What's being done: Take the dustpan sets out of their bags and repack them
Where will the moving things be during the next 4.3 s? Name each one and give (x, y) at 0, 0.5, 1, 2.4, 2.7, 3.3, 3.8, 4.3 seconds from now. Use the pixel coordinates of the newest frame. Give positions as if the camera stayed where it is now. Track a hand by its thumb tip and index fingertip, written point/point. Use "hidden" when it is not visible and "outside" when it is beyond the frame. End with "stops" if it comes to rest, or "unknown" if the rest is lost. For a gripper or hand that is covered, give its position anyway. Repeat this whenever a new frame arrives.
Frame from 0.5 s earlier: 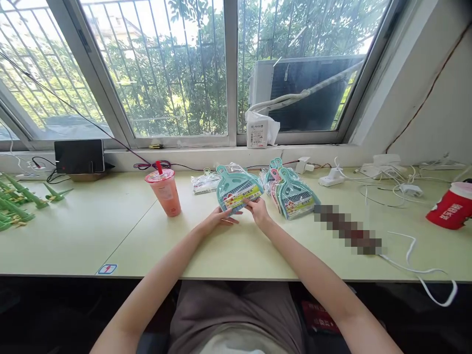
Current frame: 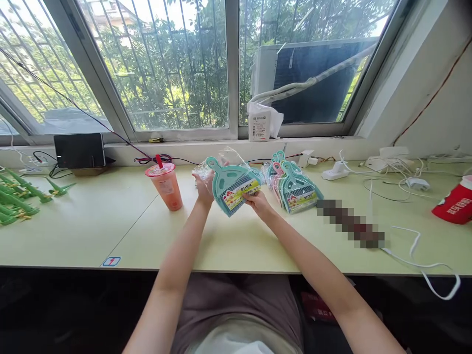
teal dustpan and brush set in clear bag: (234, 186) (246, 173) (252, 167) (246, 185) (246, 187) (250, 184) (250, 187) (246, 188)
left hand: (196, 170)/(221, 167) (215, 170)/(235, 170) (238, 180)/(245, 172) (240, 193)/(241, 190) (241, 194)/(236, 188) (249, 200)/(234, 181) (250, 201)/(235, 182) (247, 200)/(230, 183)
right hand: (241, 194)/(244, 188) (252, 185)/(255, 179) (258, 181)/(263, 175) (254, 196)/(257, 188) (255, 197)/(256, 190) (267, 186)/(269, 186) (269, 187)/(269, 189) (260, 189)/(265, 186)

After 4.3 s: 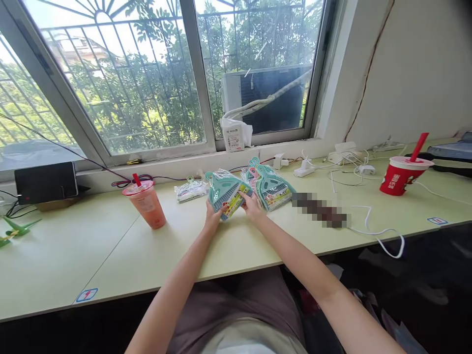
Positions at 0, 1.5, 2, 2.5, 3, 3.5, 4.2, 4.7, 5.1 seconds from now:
teal dustpan and brush set in clear bag: (227, 194) (240, 184) (242, 186) (233, 178) (224, 181) (227, 181) (218, 181) (187, 208) (193, 202)
left hand: (228, 204)/(212, 191) (230, 196)/(232, 198) (227, 190)/(215, 183) (221, 188)/(225, 189) (217, 192)/(217, 191) (225, 199)/(227, 193) (199, 186)/(211, 183) unknown
right hand: (240, 192)/(244, 189) (253, 185)/(256, 191) (251, 186)/(251, 187) (245, 179)/(246, 179) (234, 182)/(237, 181) (234, 188)/(239, 183) (228, 190)/(231, 184) (204, 209)/(202, 204) (209, 204)/(210, 195)

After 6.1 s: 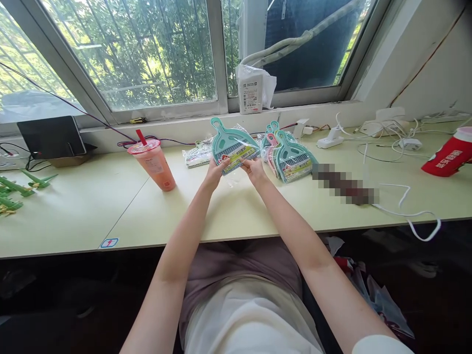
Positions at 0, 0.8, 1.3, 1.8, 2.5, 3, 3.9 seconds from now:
teal dustpan and brush set in clear bag: (233, 148) (214, 155) (214, 161) (219, 167) (220, 169) (223, 169) (223, 164)
left hand: (231, 159)/(225, 152) (207, 165)/(203, 158) (208, 168)/(205, 161) (212, 173)/(211, 168) (214, 181)/(212, 173) (215, 180)/(215, 171) (217, 181)/(217, 175)
right hand: (240, 159)/(245, 150) (234, 168)/(236, 162) (238, 166)/(237, 168) (245, 159)/(242, 164) (236, 162)/(238, 165) (241, 158)/(238, 159) (239, 153)/(238, 154)

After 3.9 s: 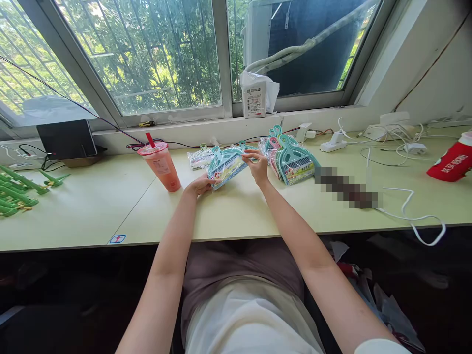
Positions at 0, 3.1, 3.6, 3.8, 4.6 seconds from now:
teal dustpan and brush set in clear bag: (226, 166) (224, 158) (209, 155) (202, 155) (229, 152)
left hand: (221, 182)/(220, 176) (217, 167)/(215, 167) (198, 163)/(197, 165) (192, 163)/(189, 163) (202, 165)/(200, 163)
right hand: (243, 155)/(241, 157) (242, 165)/(241, 162) (223, 160)/(223, 155) (217, 158)/(219, 152) (241, 158)/(244, 164)

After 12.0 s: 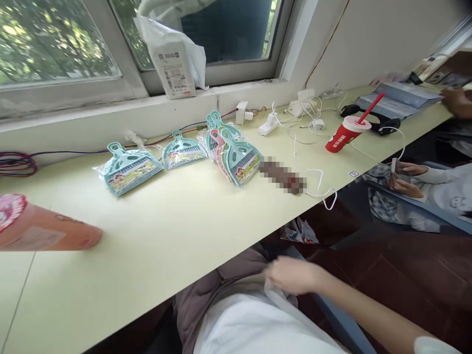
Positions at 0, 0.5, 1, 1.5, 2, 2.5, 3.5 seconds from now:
teal dustpan and brush set in clear bag: (241, 159) (239, 157) (237, 157) (179, 159) (170, 177) (170, 181) (176, 178)
light green dustpan and brush set in clear bag: hidden hidden hidden (214, 195) (202, 208) (200, 207) (232, 164)

